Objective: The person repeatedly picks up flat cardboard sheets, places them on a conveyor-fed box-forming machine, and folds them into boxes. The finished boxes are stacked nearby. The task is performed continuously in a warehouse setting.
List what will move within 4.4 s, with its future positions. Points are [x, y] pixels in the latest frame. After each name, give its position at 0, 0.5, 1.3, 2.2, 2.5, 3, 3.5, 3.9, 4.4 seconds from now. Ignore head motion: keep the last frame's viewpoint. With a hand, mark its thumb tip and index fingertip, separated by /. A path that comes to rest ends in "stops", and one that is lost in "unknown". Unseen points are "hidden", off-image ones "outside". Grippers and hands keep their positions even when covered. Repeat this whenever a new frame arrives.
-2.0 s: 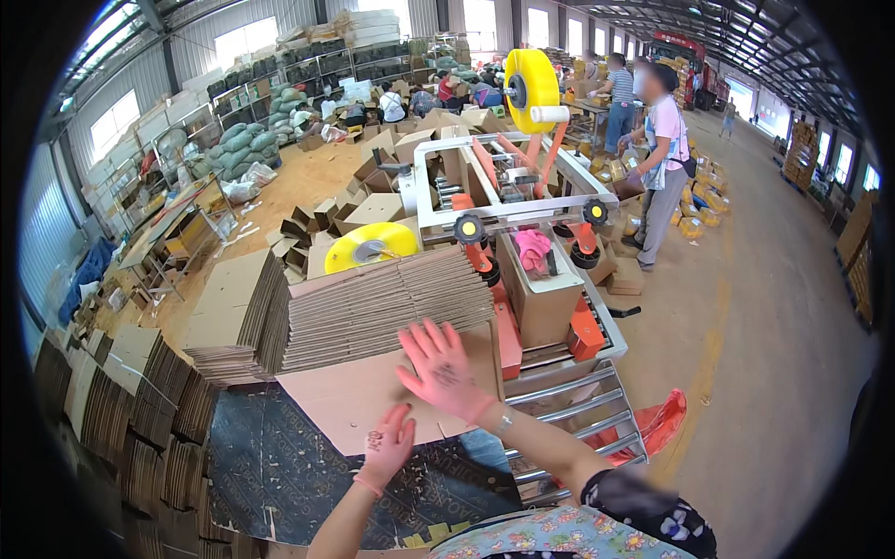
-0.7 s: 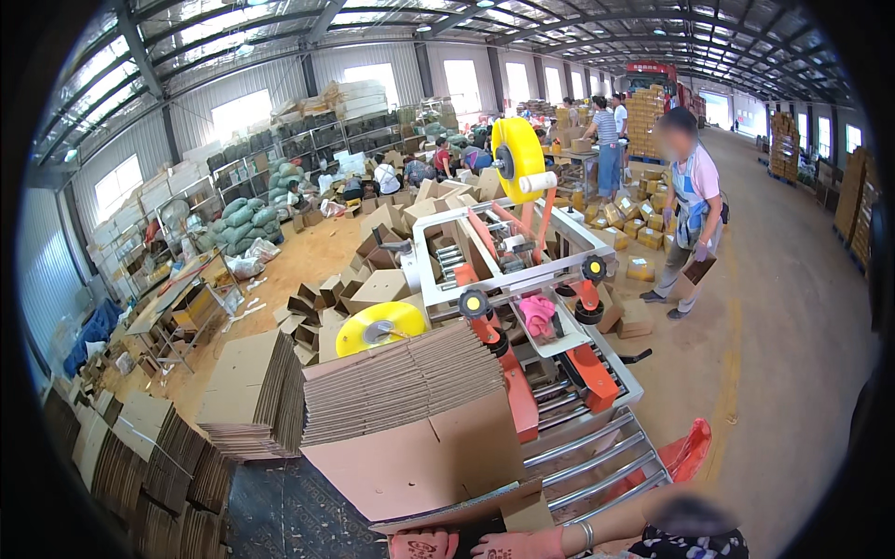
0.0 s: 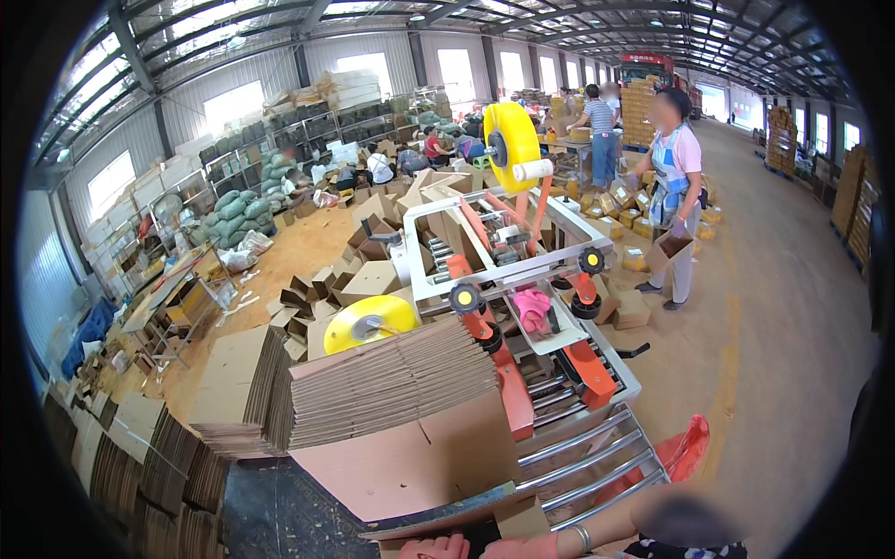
brown cardboard box: [459, 531] [462, 523] [431, 525] [470, 527] [461, 540] [494, 528] [584, 399] [549, 361] hidden
brown cardboard box: [408, 456] [408, 456] [408, 456] [408, 456] [408, 456] [408, 456] [408, 456] [405, 466] [477, 555]
left hand: [469, 552]/[468, 544] [482, 550]/[490, 538] [482, 552]/[490, 537] outside outside/[432, 532] [422, 512]/[403, 493] [614, 380]/[615, 360] [393, 470]/[381, 451] [447, 532]/[429, 537]
right hand: outside outside [481, 521]/[447, 488] outside/[376, 553] [435, 493]/[421, 469] [567, 502]/[550, 499] [613, 440]/[615, 423] [398, 452]/[390, 412] outside

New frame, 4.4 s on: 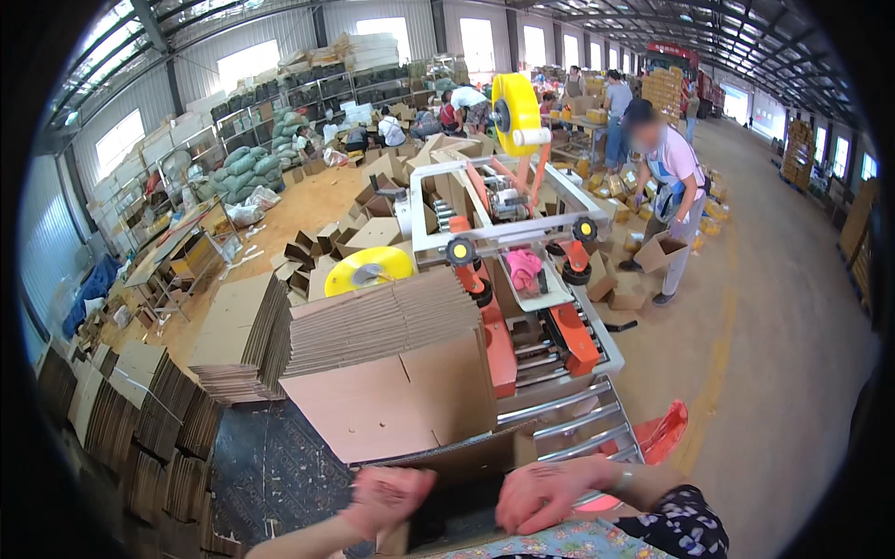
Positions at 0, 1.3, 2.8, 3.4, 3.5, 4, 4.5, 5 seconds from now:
brown cardboard box: [450, 492] [552, 337] hidden hidden hidden hidden hidden hidden
brown cardboard box: [392, 398] [395, 397] [621, 403] [581, 307] [581, 307] hidden hidden hidden
brown cardboard box: hidden hidden [405, 390] [405, 390] [416, 404] [422, 418] [480, 467] [475, 475]
left hand: [426, 470]/[408, 474] [442, 408]/[440, 396] [584, 361]/[581, 346] [473, 468]/[465, 444] [471, 468]/[462, 446] [367, 410]/[360, 383] [435, 478]/[426, 472] [438, 477]/[431, 439]
right hand: [518, 528]/[522, 522] [450, 376]/[452, 345] [629, 464]/[633, 449] [493, 418]/[502, 391] [417, 411]/[414, 378] [388, 434]/[395, 425] [490, 520]/[498, 516] [508, 481]/[491, 454]

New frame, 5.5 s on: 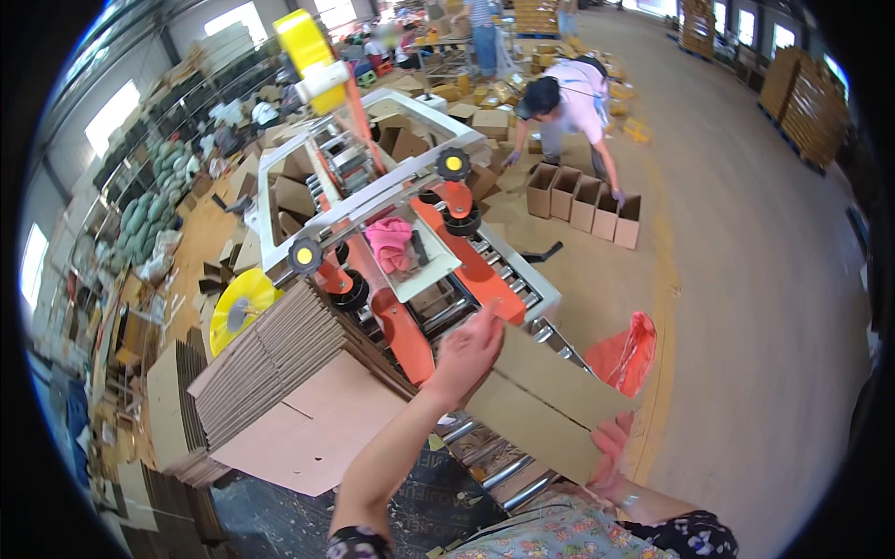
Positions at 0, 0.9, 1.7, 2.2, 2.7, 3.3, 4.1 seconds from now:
brown cardboard box: [315, 426] [296, 521] outside [480, 359] [398, 303] hidden hidden
brown cardboard box: hidden [289, 450] [289, 450] [289, 450] [283, 493] [391, 554] [529, 390]
left hand: [498, 334]/[485, 305] [261, 472]/[239, 470] [373, 541]/[341, 520] [472, 311]/[466, 293] [281, 460]/[257, 441] [401, 558]/[382, 544] [503, 317]/[495, 299]
right hand: [585, 454]/[583, 433] [391, 541]/[385, 531] [466, 518]/[442, 496] [540, 386]/[537, 367] [306, 455]/[280, 432] outside/[418, 550] [568, 417]/[569, 397]

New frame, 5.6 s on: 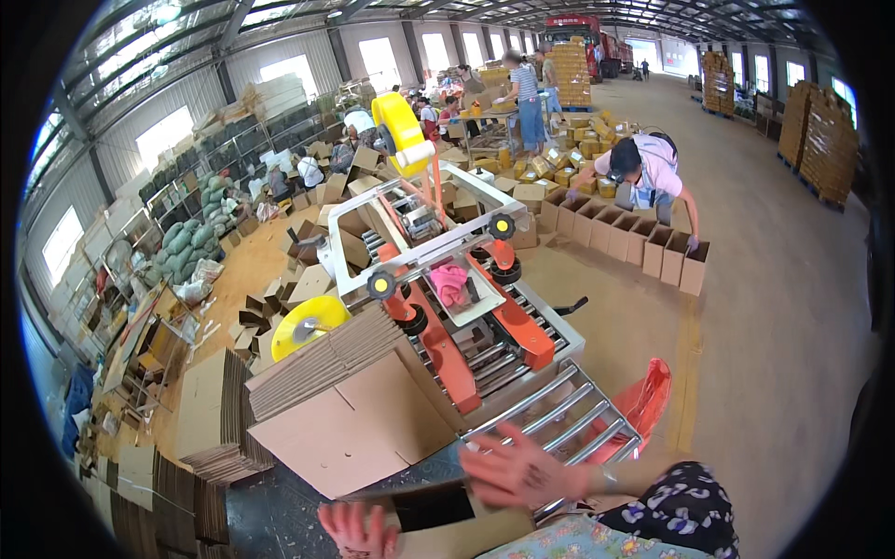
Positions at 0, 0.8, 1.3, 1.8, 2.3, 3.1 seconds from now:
brown cardboard box: [441, 520] [538, 369] [520, 348] [479, 311] hidden hidden
brown cardboard box: [357, 426] [357, 426] [357, 426] [352, 430] [352, 432] [389, 507]
left hand: [395, 515]/[368, 486] [540, 400]/[534, 368] [519, 390]/[512, 363] [341, 438]/[315, 418] [318, 439]/[291, 407] [317, 486]/[298, 490]
right hand: [488, 492]/[470, 469] [603, 373]/[597, 356] [547, 380]/[551, 363] [345, 409]/[333, 379] [430, 504]/[426, 493] [489, 536]/[495, 519]

